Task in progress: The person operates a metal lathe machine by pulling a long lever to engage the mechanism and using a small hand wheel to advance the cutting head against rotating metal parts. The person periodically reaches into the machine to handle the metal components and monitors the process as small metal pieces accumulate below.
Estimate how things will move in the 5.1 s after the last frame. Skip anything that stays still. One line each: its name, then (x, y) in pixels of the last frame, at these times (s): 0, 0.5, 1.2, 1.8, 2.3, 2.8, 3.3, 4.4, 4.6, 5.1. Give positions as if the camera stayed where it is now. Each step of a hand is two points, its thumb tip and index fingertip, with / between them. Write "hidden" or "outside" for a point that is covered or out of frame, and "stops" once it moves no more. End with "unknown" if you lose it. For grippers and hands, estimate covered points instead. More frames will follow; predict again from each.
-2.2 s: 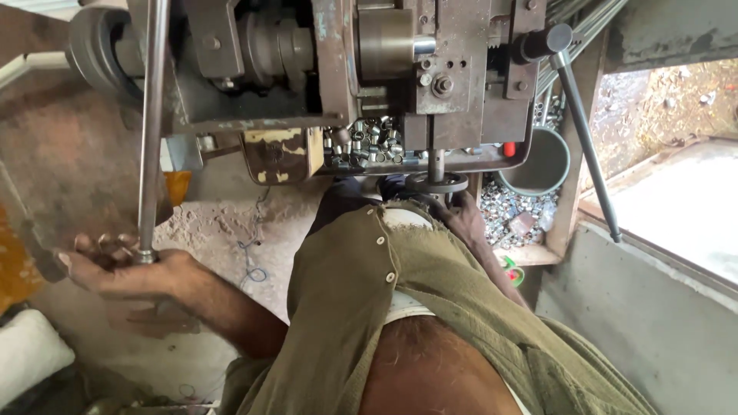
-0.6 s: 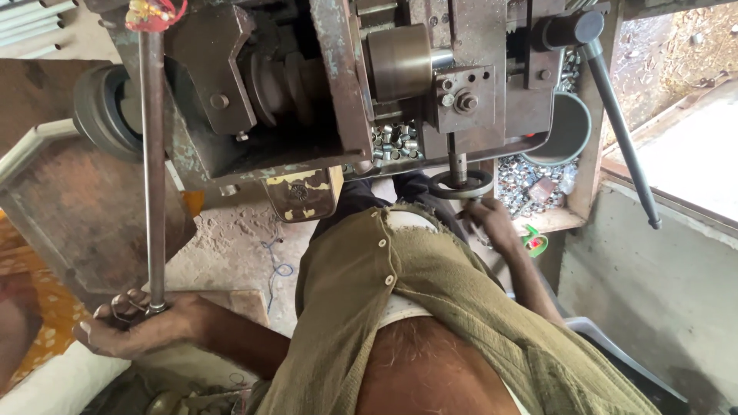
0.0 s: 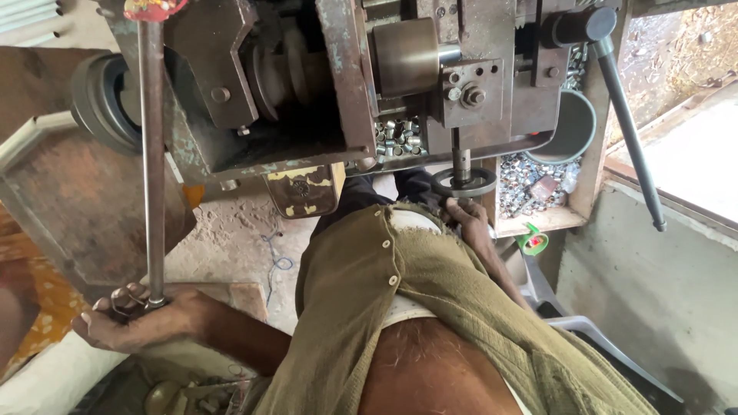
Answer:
long steel lever: (152, 153) (153, 152) (152, 156) (151, 156) (159, 150) (178, 153) (152, 147) (152, 153) stops
left hand: (91, 323)/(72, 314) (90, 322)/(70, 314) (84, 325)/(75, 314) (84, 314)/(63, 310) (83, 322)/(97, 303) (148, 320)/(121, 308) (79, 321)/(100, 302) (81, 323)/(76, 304) (82, 325)/(78, 306) (90, 326)/(98, 307)
right hand: (451, 201)/(444, 203) (515, 189)/(478, 184) (520, 181)/(495, 205) (517, 174)/(485, 195) (478, 188)/(467, 193) (473, 187)/(473, 182) (476, 193)/(469, 193) (492, 180)/(473, 201) (431, 194)/(431, 196) (442, 197)/(435, 197)

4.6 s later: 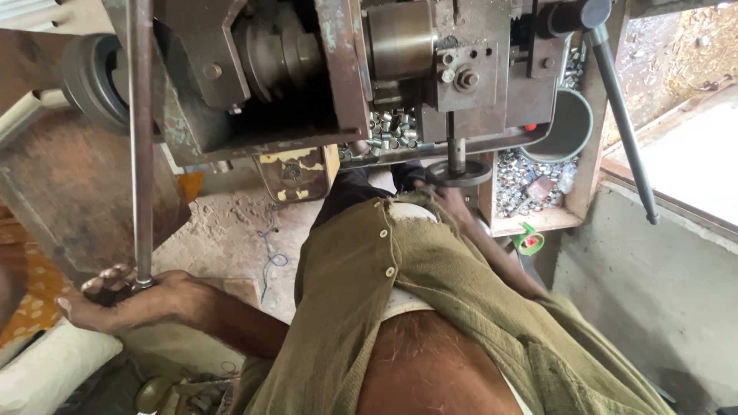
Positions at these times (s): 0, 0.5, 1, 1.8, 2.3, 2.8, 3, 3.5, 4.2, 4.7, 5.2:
left hand: (70, 305)/(66, 287) (78, 307)/(87, 288) (75, 301)/(82, 280) (71, 300)/(57, 287) (72, 299)/(52, 289) (77, 293)/(57, 282) (86, 295)/(61, 290) (70, 300)/(72, 283) (74, 299)/(61, 286) (76, 302)/(56, 287) (78, 296)/(61, 280)
right hand: (428, 184)/(428, 186) (439, 188)/(432, 188) (437, 190)/(436, 183) (510, 168)/(474, 184) (507, 164)/(481, 190) (473, 184)/(464, 187) (441, 187)/(433, 188) (442, 193)/(437, 188) (514, 164)/(476, 175) (512, 161)/(478, 183) (477, 185)/(468, 185)

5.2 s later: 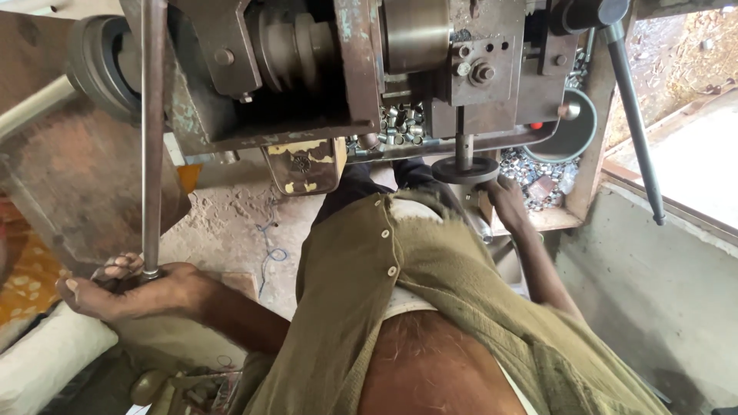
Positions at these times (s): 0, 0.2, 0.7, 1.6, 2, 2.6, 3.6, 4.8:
left hand: (77, 288)/(59, 272) (95, 292)/(69, 279) (70, 295)/(56, 280) (72, 291)/(53, 279) (76, 291)/(73, 276) (122, 283)/(79, 290) (77, 301)/(56, 286) (74, 295)/(48, 284)
right hand: (478, 184)/(469, 183) (441, 188)/(427, 179) (457, 190)/(446, 183) (517, 164)/(483, 180) (442, 180)/(435, 184) (457, 176)/(446, 174) (473, 181)/(460, 189) (441, 176)/(436, 176)

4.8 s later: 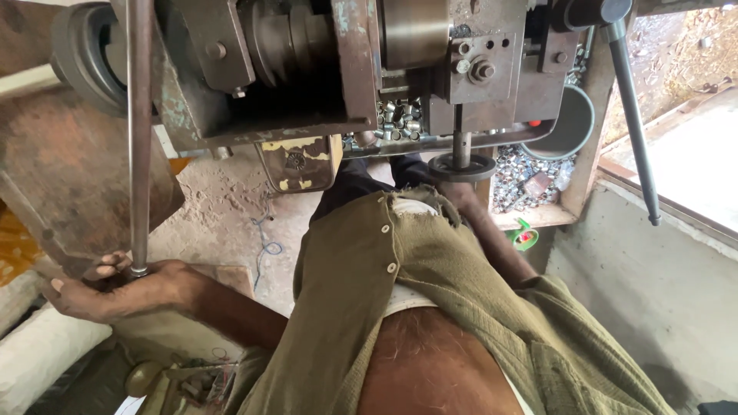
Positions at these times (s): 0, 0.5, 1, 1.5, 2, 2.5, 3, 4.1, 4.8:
left hand: (67, 289)/(41, 277) (120, 278)/(73, 292) (77, 295)/(59, 284) (72, 302)/(48, 283) (73, 293)/(47, 281) (72, 293)/(45, 281) (68, 291)/(52, 275) (64, 294)/(43, 281) (69, 292)/(44, 280)
right hand: (441, 171)/(435, 171) (452, 175)/(442, 172) (432, 185)/(427, 169) (447, 187)/(444, 182) (519, 163)/(482, 178) (518, 161)/(489, 186) (466, 171)/(463, 174) (441, 184)/(438, 175) (519, 163)/(488, 190)

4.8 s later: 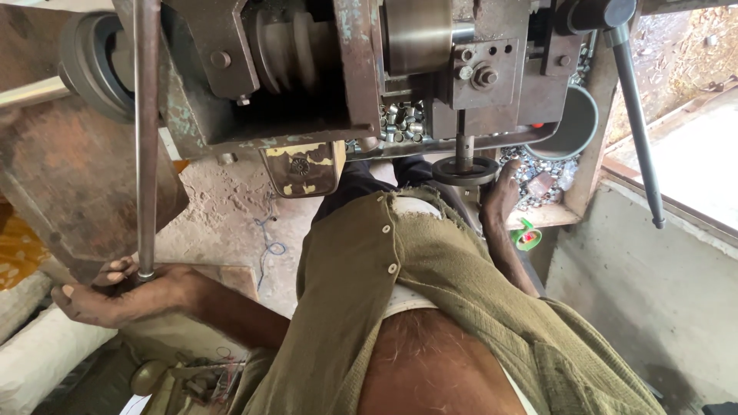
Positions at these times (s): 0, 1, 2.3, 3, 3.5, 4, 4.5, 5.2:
long steel lever: (146, 129) (143, 125) (148, 129) (146, 131) (149, 138) (161, 135) (145, 129) (145, 132)
left hand: (75, 294)/(50, 283) (72, 290)/(67, 273) (76, 296)/(51, 281) (78, 292)/(55, 284) (83, 296)/(59, 282) (127, 277)/(91, 297) (72, 293)/(44, 283) (73, 291)/(47, 282)
right hand: (521, 165)/(490, 191) (444, 182)/(438, 181) (520, 162)/(480, 176) (522, 162)/(488, 179) (480, 180)/(472, 185) (457, 176)/(448, 172) (447, 184)/(444, 175) (523, 163)/(484, 181)

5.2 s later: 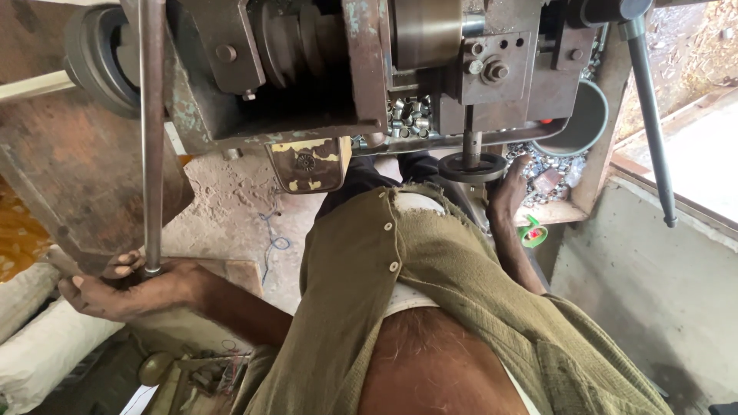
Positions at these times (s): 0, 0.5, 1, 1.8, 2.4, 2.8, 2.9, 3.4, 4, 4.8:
long steel lever: (152, 127) (149, 128) (153, 125) (167, 124) (172, 128) (176, 129) (178, 129) (157, 125) stops
left hand: (82, 284)/(57, 275) (81, 287)/(57, 277) (87, 286)/(63, 265) (147, 266)/(101, 288) (161, 266)/(117, 291) (161, 276)/(127, 293) (154, 279)/(120, 290) (85, 297)/(69, 281) (86, 293)/(70, 278) (90, 292)/(69, 277)
right hand: (530, 160)/(490, 178) (504, 160)/(477, 177) (469, 187)/(459, 182) (433, 179)/(438, 181) (440, 174)/(443, 172) (442, 176)/(445, 169) (443, 177)/(445, 169) (456, 192)/(447, 192) (506, 164)/(481, 168) (531, 157)/(496, 180)

